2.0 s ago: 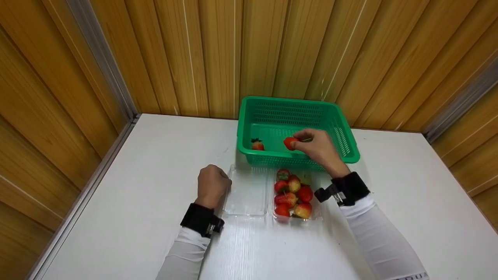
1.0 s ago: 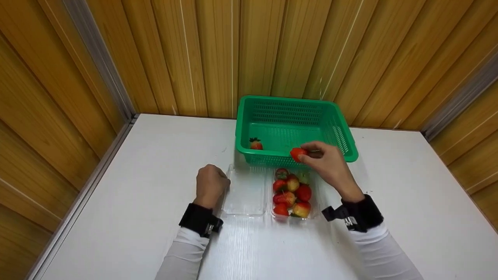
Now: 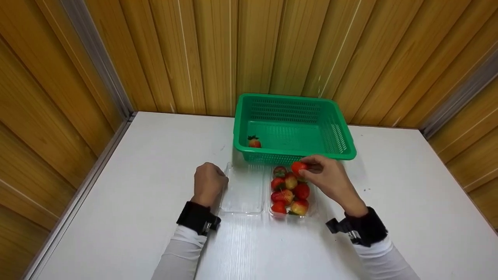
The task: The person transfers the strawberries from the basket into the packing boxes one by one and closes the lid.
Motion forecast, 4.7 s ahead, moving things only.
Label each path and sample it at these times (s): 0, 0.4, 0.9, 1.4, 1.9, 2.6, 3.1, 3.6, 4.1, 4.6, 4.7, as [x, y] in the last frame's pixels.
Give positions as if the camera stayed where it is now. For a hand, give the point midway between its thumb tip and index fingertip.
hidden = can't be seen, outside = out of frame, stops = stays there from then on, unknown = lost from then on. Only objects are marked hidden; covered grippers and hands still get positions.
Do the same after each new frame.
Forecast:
red strawberry: [299, 168] [296, 172] [294, 178] [292, 183] [290, 188] [291, 191] [290, 191] [293, 192] stops
right hand: [305, 170] [302, 175] [300, 180] [297, 186] [295, 191] [295, 193] [295, 194] [297, 189] [299, 180] [296, 167] [294, 162]

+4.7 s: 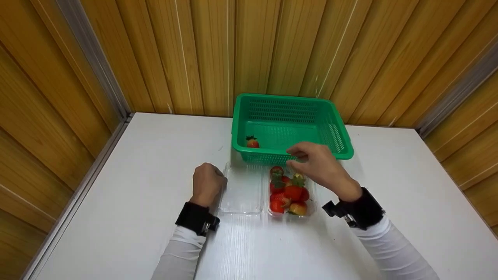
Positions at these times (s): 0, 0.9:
right hand: [293, 162] [279, 139]

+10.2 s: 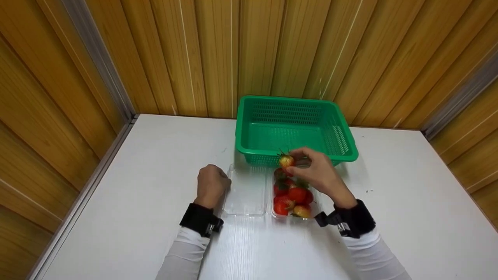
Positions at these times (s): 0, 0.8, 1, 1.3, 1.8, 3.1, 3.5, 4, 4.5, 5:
yellow-red strawberry: [287, 161] [302, 170] [300, 172] [298, 175] [297, 179] [296, 185] stops
right hand: [293, 165] [302, 175] [300, 176] [299, 178] [295, 183] [318, 172] [321, 171] [319, 172] [316, 174] [315, 176]

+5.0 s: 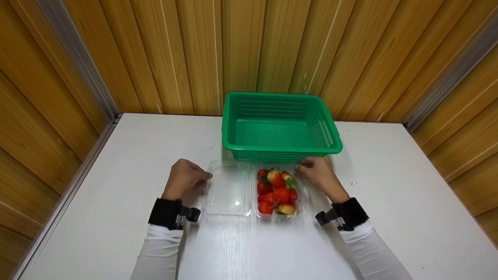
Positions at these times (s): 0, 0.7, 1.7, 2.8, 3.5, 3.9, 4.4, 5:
clear plastic clamshell box: [254, 191] [255, 191] [265, 190] [273, 192] [274, 195] stops
left hand: [213, 180] [212, 168] [229, 155] [250, 175] stops

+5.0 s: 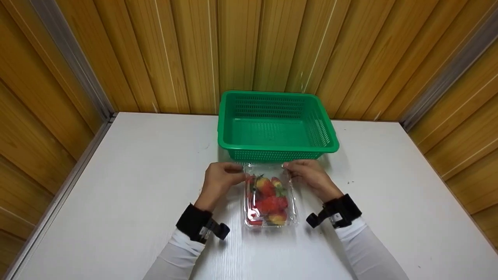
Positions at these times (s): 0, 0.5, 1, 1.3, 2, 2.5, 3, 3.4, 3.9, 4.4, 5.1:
clear plastic clamshell box: [268, 196] [269, 196] [269, 196] [269, 196] [269, 196] [272, 194] [273, 193] [272, 192] [273, 191] [271, 190] [267, 183]
left hand: [248, 175] [249, 175] [249, 175] [249, 175] [246, 178] [250, 201] [253, 223] [250, 218] [245, 203] [241, 183] [238, 170]
right hand: [289, 170] [289, 170] [288, 170] [289, 170] [290, 171] [293, 169] [295, 168] [297, 168] [309, 178] [312, 190] [306, 197]

